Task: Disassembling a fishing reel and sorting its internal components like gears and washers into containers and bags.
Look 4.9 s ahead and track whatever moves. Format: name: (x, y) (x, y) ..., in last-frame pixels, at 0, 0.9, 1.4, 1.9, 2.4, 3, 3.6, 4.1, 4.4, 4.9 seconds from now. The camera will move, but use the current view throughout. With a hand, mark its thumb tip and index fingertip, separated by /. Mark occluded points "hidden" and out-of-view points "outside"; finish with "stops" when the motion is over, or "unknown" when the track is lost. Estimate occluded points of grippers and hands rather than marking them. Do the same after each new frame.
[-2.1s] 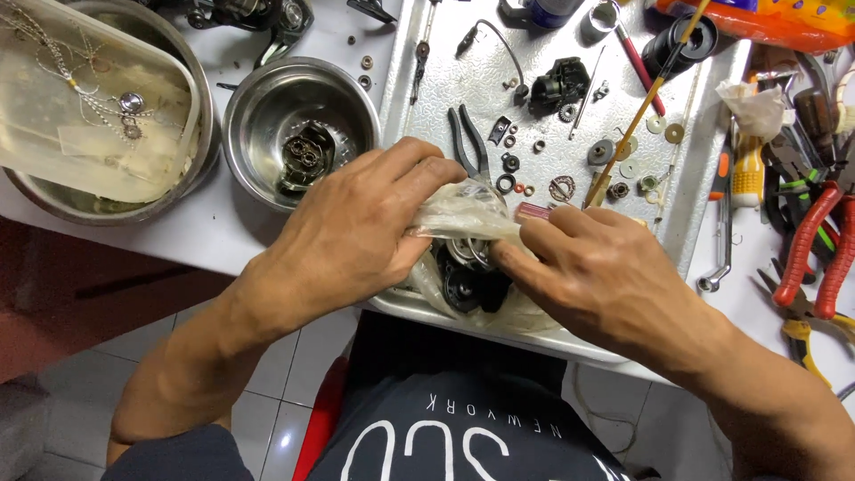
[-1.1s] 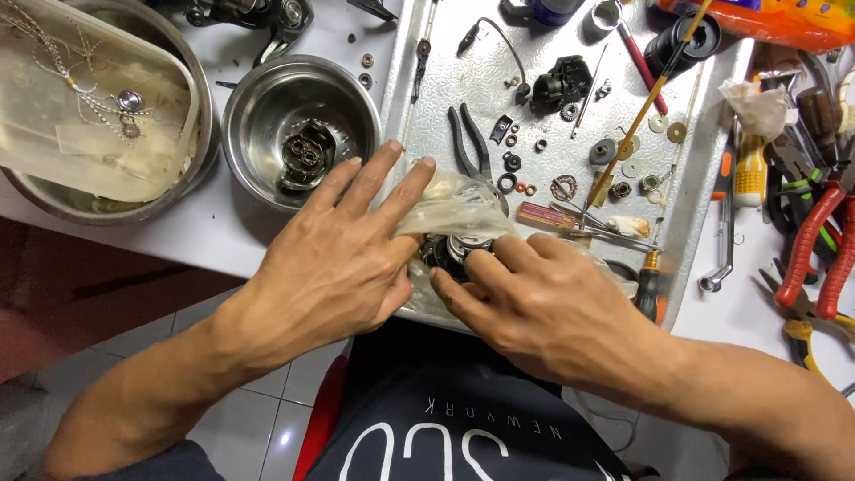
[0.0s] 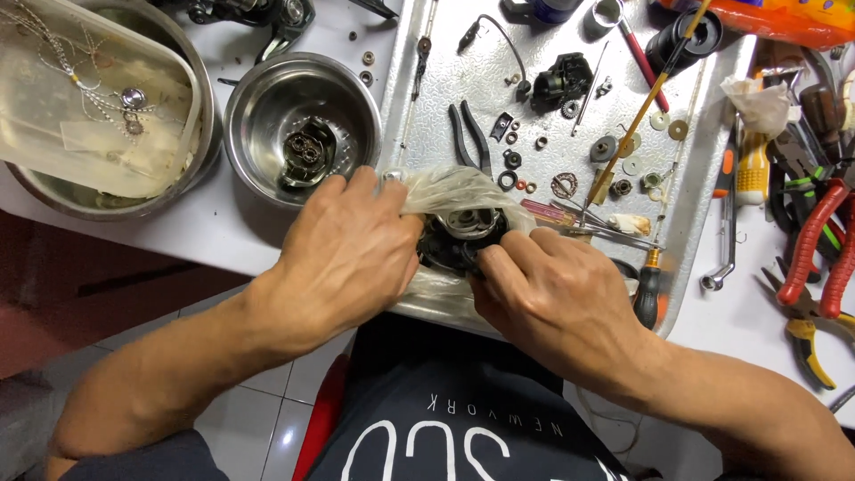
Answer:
translucent plastic bag of reel parts: (457, 234) (447, 236) (443, 241) (450, 240) (448, 239) (434, 236) (433, 199) (438, 225) (457, 230) (439, 224)
left hand: (414, 240)/(391, 244) (392, 207)/(371, 239) (399, 302)/(377, 282) (407, 299)/(398, 252) (426, 298)/(378, 228) (424, 305)/(390, 258) (399, 260)/(361, 235) (414, 253)/(366, 219) (393, 205)/(415, 137) (383, 203)/(406, 156)
right hand: (484, 265)/(509, 282) (484, 274)/(445, 264) (473, 293)/(427, 252) (508, 284)/(457, 252) (494, 284)/(456, 256) (451, 229)/(432, 194) (429, 227)/(441, 245) (457, 256)/(422, 219) (474, 280)/(428, 238) (470, 268)/(435, 232)

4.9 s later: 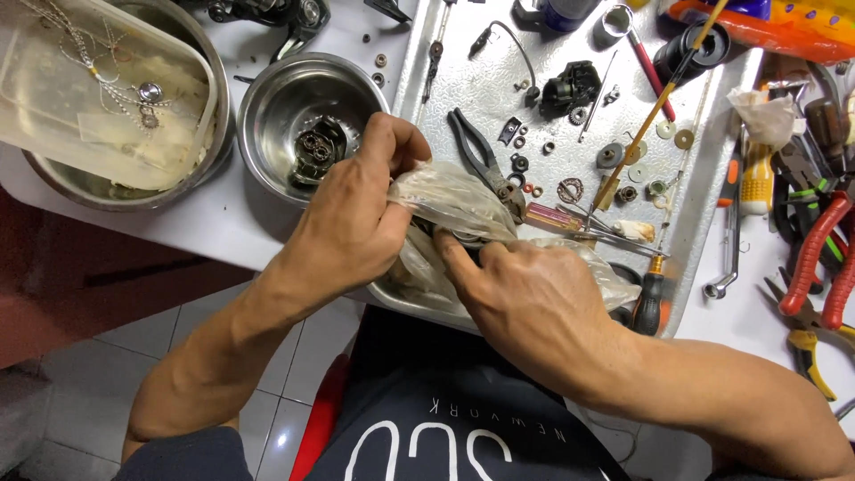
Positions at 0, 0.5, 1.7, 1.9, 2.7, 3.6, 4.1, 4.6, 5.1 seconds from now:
translucent plastic bag of reel parts: (448, 224) (460, 228) (454, 223) (455, 227) (471, 238) (454, 245) (446, 241) (443, 233) (434, 227)
left hand: (394, 202)/(418, 156) (403, 171)/(431, 147) (407, 232)/(443, 144) (402, 242)/(440, 158) (415, 256)/(441, 182) (414, 309)/(401, 280) (390, 292)/(397, 275) (401, 293)/(397, 286) (392, 286)/(392, 292)
right hand: (477, 268)/(443, 232) (481, 278)/(436, 233) (444, 254)/(465, 247) (448, 258)/(448, 235) (489, 282)/(465, 273) (481, 218)/(471, 209) (465, 251)/(484, 269) (448, 253)/(451, 256) (432, 248)/(456, 251)

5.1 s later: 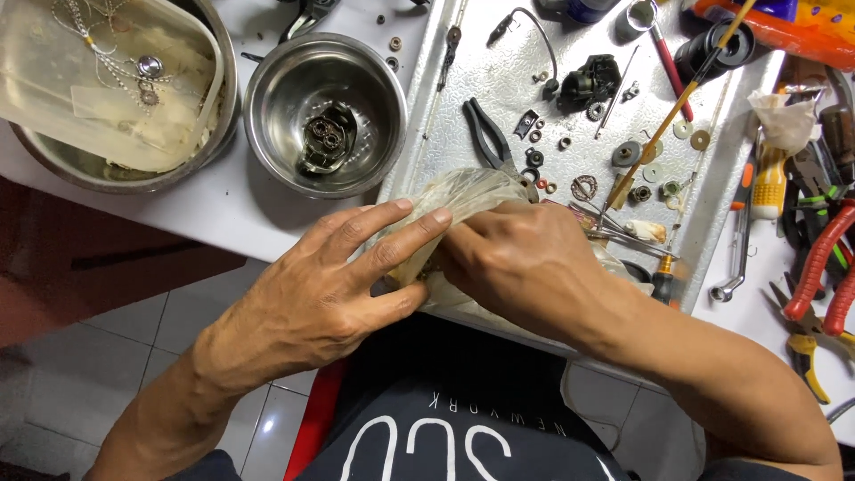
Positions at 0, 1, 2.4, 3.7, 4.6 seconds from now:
translucent plastic bag of reel parts: (452, 224) (456, 242) (446, 243) (431, 240) (439, 236)
left hand: (410, 285)/(409, 291) (404, 275)/(397, 264) (387, 304)/(376, 297) (403, 291)/(403, 287) (418, 283)/(401, 293)
right hand: (446, 245)/(471, 250) (454, 300)/(447, 279) (467, 291)/(435, 264) (447, 278)/(460, 293) (451, 266)/(465, 260)

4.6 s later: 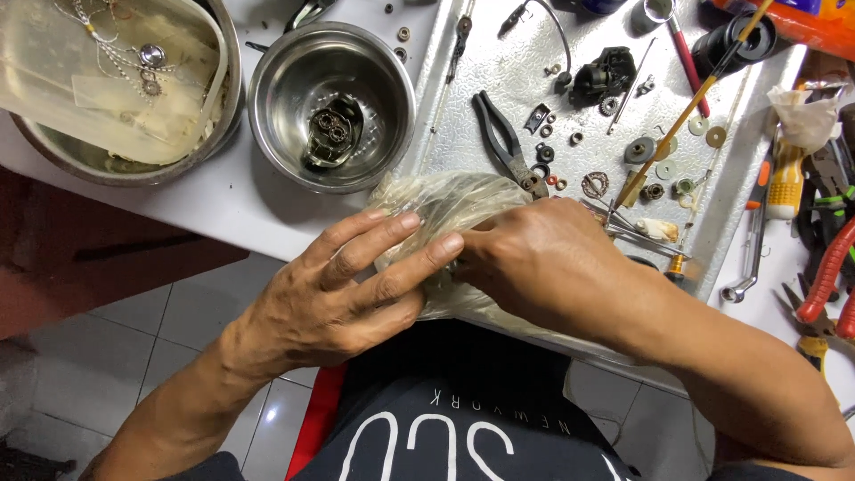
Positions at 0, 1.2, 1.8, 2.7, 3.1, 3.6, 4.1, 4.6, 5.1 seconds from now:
translucent plastic bag of reel parts: (448, 234) (446, 239) (445, 239) (470, 249) (487, 249) (472, 229) (504, 257) (447, 263) (472, 265)
small crumpled clear plastic bag: (611, 278) (611, 278) (611, 278) (611, 278) (606, 286) (663, 295) (651, 294) (488, 278) (484, 273)
left hand: (426, 283)/(409, 292) (432, 311)/(415, 316) (436, 321)/(426, 323) (426, 290)/(416, 288) (448, 280)/(453, 245) (584, 315)/(591, 284) (509, 233)/(480, 146) (446, 201)/(455, 152) (472, 227)/(490, 180)
right hand: (459, 265)/(474, 258) (468, 260)/(439, 232) (478, 243)/(455, 233) (567, 290)/(578, 228) (639, 298)/(656, 292) (610, 360)/(620, 224) (642, 307)/(639, 266) (493, 267)/(490, 273) (450, 261)/(444, 246)

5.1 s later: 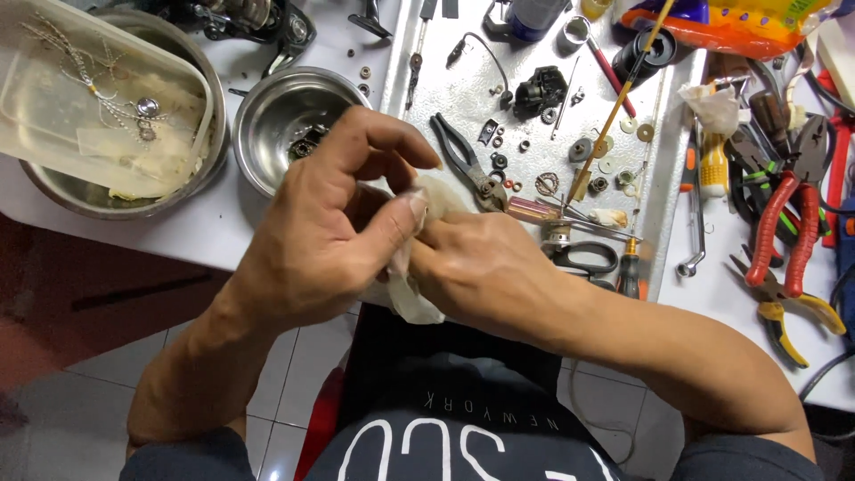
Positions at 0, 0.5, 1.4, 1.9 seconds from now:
left hand: (418, 203)/(425, 161) (377, 164)/(378, 129) (393, 172)/(398, 144) (458, 377)/(406, 163)
right hand: (418, 253)/(411, 240) (496, 231)/(448, 198) (495, 266)/(515, 258) (464, 232)/(476, 266)

